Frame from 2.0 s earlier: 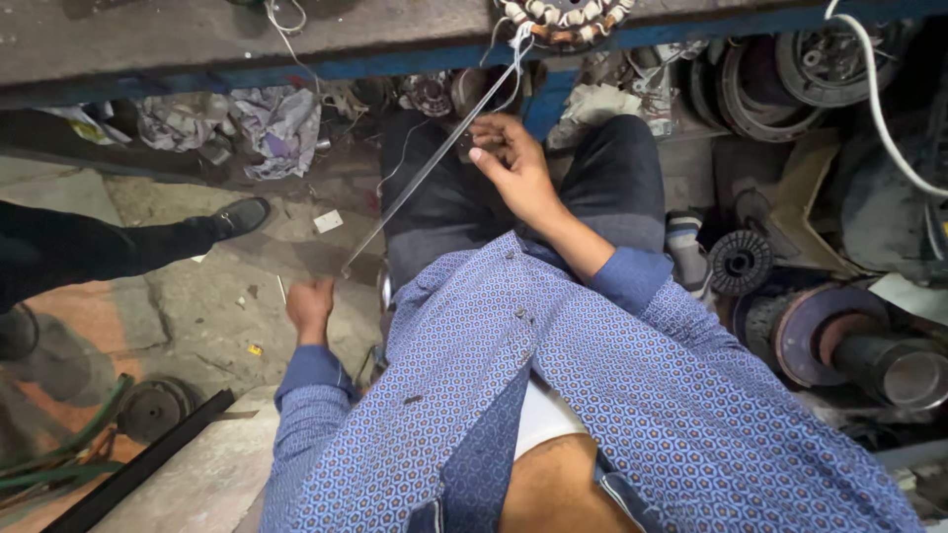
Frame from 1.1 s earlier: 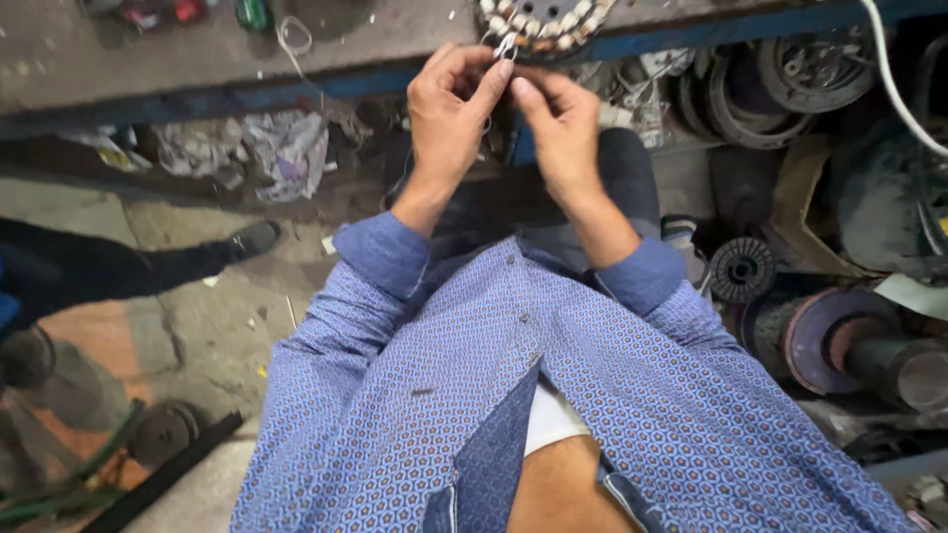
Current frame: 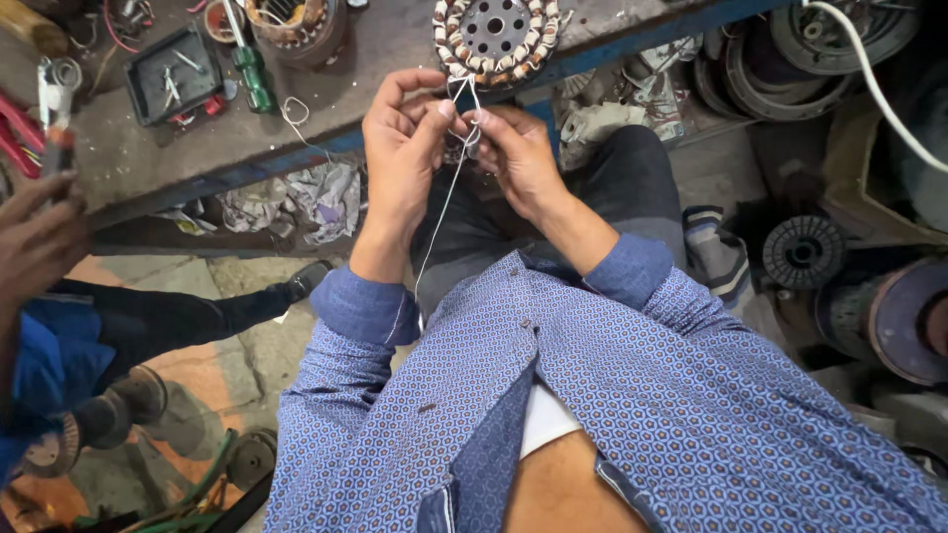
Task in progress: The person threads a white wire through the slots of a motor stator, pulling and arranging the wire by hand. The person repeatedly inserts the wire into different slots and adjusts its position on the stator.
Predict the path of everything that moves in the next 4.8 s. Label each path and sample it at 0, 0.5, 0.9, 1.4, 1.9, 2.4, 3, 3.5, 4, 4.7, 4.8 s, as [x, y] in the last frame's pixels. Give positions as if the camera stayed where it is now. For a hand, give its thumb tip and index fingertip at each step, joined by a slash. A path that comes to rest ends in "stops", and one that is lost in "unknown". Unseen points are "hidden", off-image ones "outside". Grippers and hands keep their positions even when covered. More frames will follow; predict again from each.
white wire: [465, 145] [475, 147] [480, 142] [448, 147] [441, 152] [429, 154] [440, 184] [493, 233] [420, 160] [445, 135] [443, 123]
left hand: [448, 105]/[441, 78] [462, 120]/[444, 54] [500, 227]/[504, 180] [442, 245]/[392, 120] [468, 271]/[429, 154] [482, 264]/[445, 163] [393, 263]/[359, 157] [374, 260]/[364, 144] [390, 259]/[384, 137] [388, 264]/[385, 148] [383, 257]/[376, 145]
right hand: [482, 116]/[469, 119] [483, 143]/[476, 145] [485, 147]/[482, 160] [446, 201]/[431, 164] [458, 183]/[457, 165] [444, 196]/[443, 153] [584, 151]/[588, 132] [666, 260]/[661, 252] [822, 129]/[824, 140] [498, 121]/[493, 124] [567, 110]/[566, 123]

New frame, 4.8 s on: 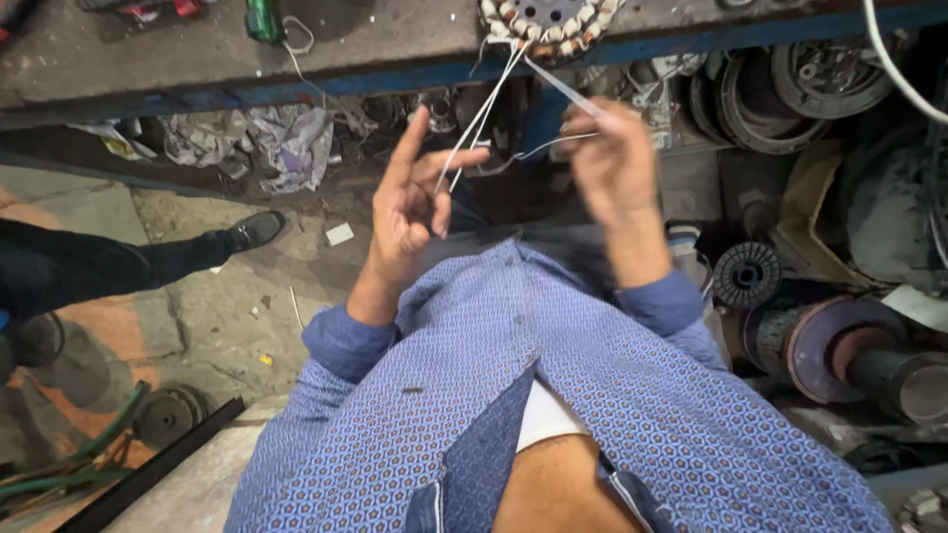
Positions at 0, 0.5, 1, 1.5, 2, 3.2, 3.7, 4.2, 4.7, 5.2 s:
white wire: [492, 101] [550, 82] [622, 152] [625, 180] [574, 140] [537, 109] [495, 162] [579, 228] [515, 169] [487, 169]
left hand: [416, 234]/[415, 107] [444, 205]/[437, 55] outside [546, 310]/[594, 258] [541, 311]/[536, 295] [526, 37]/[528, 25] [532, 55]/[543, 36] [531, 154]/[526, 139] [487, 163]/[470, 189] [380, 154]/[367, 181]
right hand: [612, 117]/[607, 130] [737, 179]/[733, 194] [716, 233]/[730, 235] [730, 239]/[768, 240] [555, 133]/[552, 100] [523, 141]/[522, 134] [482, 214]/[486, 203] [498, 234]/[498, 224] [585, 218]/[565, 210] [673, 160]/[672, 162]

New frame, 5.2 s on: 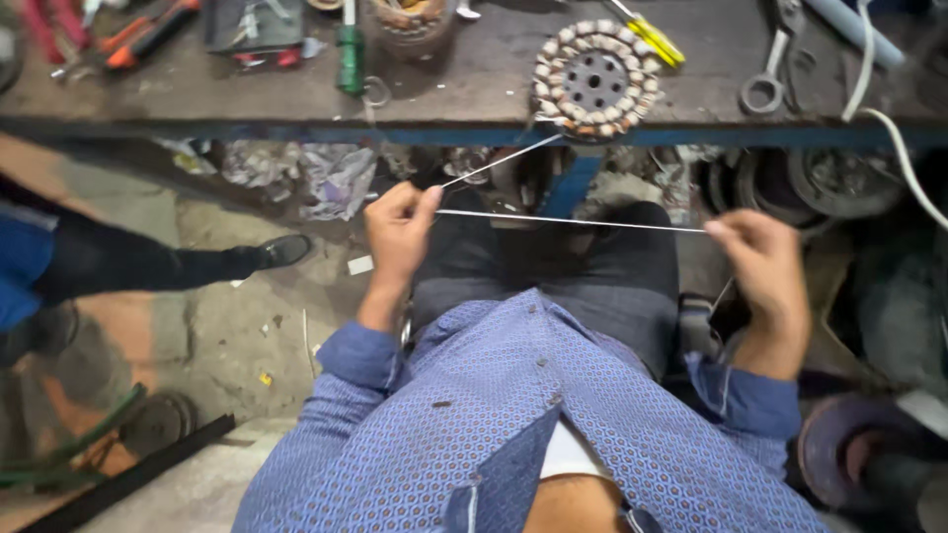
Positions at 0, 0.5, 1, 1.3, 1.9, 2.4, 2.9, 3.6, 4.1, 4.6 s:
white wire: [533, 218] [572, 254] [517, 194] [505, 203] [555, 244] [526, 187] [565, 194] [564, 181] [552, 207] [551, 258]
left hand: [443, 191]/[426, 213] [550, 251]/[543, 253] [373, 149]/[378, 170] [421, 176]/[401, 167] [544, 238]/[539, 238] [575, 253]/[574, 218] [550, 195]/[557, 204] [541, 197]/[542, 204] [549, 176]/[548, 176] [562, 197]/[556, 193]
right hand: [706, 233]/[705, 235] [598, 254]/[597, 256] [688, 238]/[690, 239] [676, 238]/[671, 232] [586, 252]/[585, 244] [583, 238]/[583, 231] [581, 212]/[585, 198] [617, 148]/[618, 144] [602, 179]/[605, 174] [586, 212]/[577, 191]

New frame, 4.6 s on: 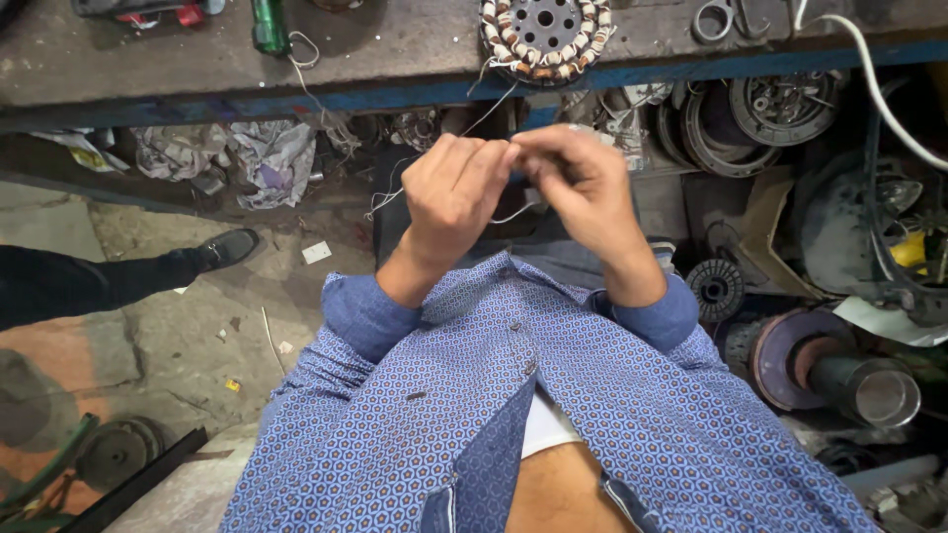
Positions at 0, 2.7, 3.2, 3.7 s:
white wire: [507, 216] hidden [483, 127] [478, 140]
left hand: [509, 147]/[501, 144] [585, 421]/[613, 401] [530, 316]/[537, 301] outside/[580, 504]

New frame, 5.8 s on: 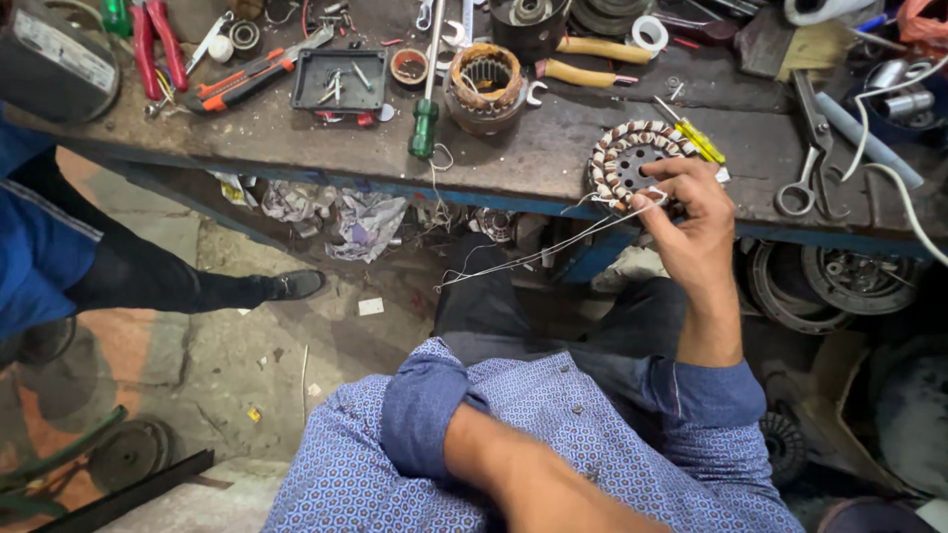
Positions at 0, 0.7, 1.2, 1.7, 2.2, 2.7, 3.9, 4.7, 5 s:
white wire: [551, 247] [543, 248] [551, 240] [561, 238] [604, 205] [610, 206] [560, 249] [565, 275] [527, 314]
right hand: [636, 200]/[649, 198] [633, 201]/[646, 201] [633, 197]/[646, 194] [627, 196]/[639, 199] [615, 204]/[630, 204] [630, 195]/[636, 196] [636, 200]/[650, 192] [557, 288]/[548, 277] [603, 293]/[599, 247]

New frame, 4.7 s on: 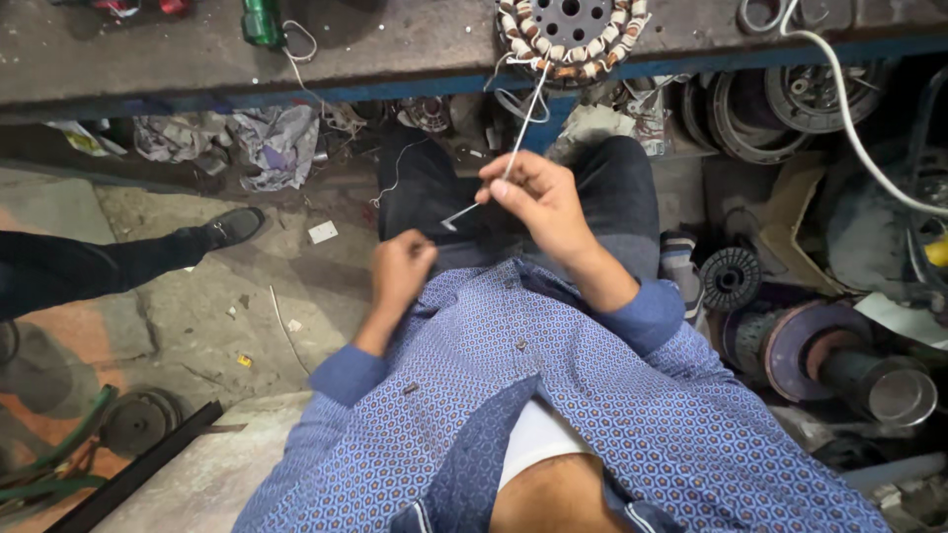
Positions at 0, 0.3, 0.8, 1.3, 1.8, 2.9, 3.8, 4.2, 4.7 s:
white wire: [511, 163] [479, 215] [468, 168] [475, 178] [499, 109] [466, 143] [473, 164] [486, 165] [511, 179]
round stator with copper coils and white insulation: [570, 21] [570, 21] [570, 21] [570, 21] [570, 21] [570, 21] [570, 21] [552, 39] [586, 24]
left hand: [429, 249]/[426, 245] [309, 306]/[294, 317] [333, 346]/[323, 358] [478, 140]/[466, 114] [487, 118]/[491, 122] [434, 172]/[416, 205] [445, 209]/[421, 233] [466, 206]/[450, 232] [474, 239]/[457, 260]
right hand: [498, 184]/[487, 173] [543, 187]/[534, 126] [460, 206]/[436, 184] [450, 281]/[434, 275] [534, 133]/[550, 86] [510, 139]/[554, 84] [490, 136]/[524, 79] [522, 113]/[499, 96] outside/[575, 32]

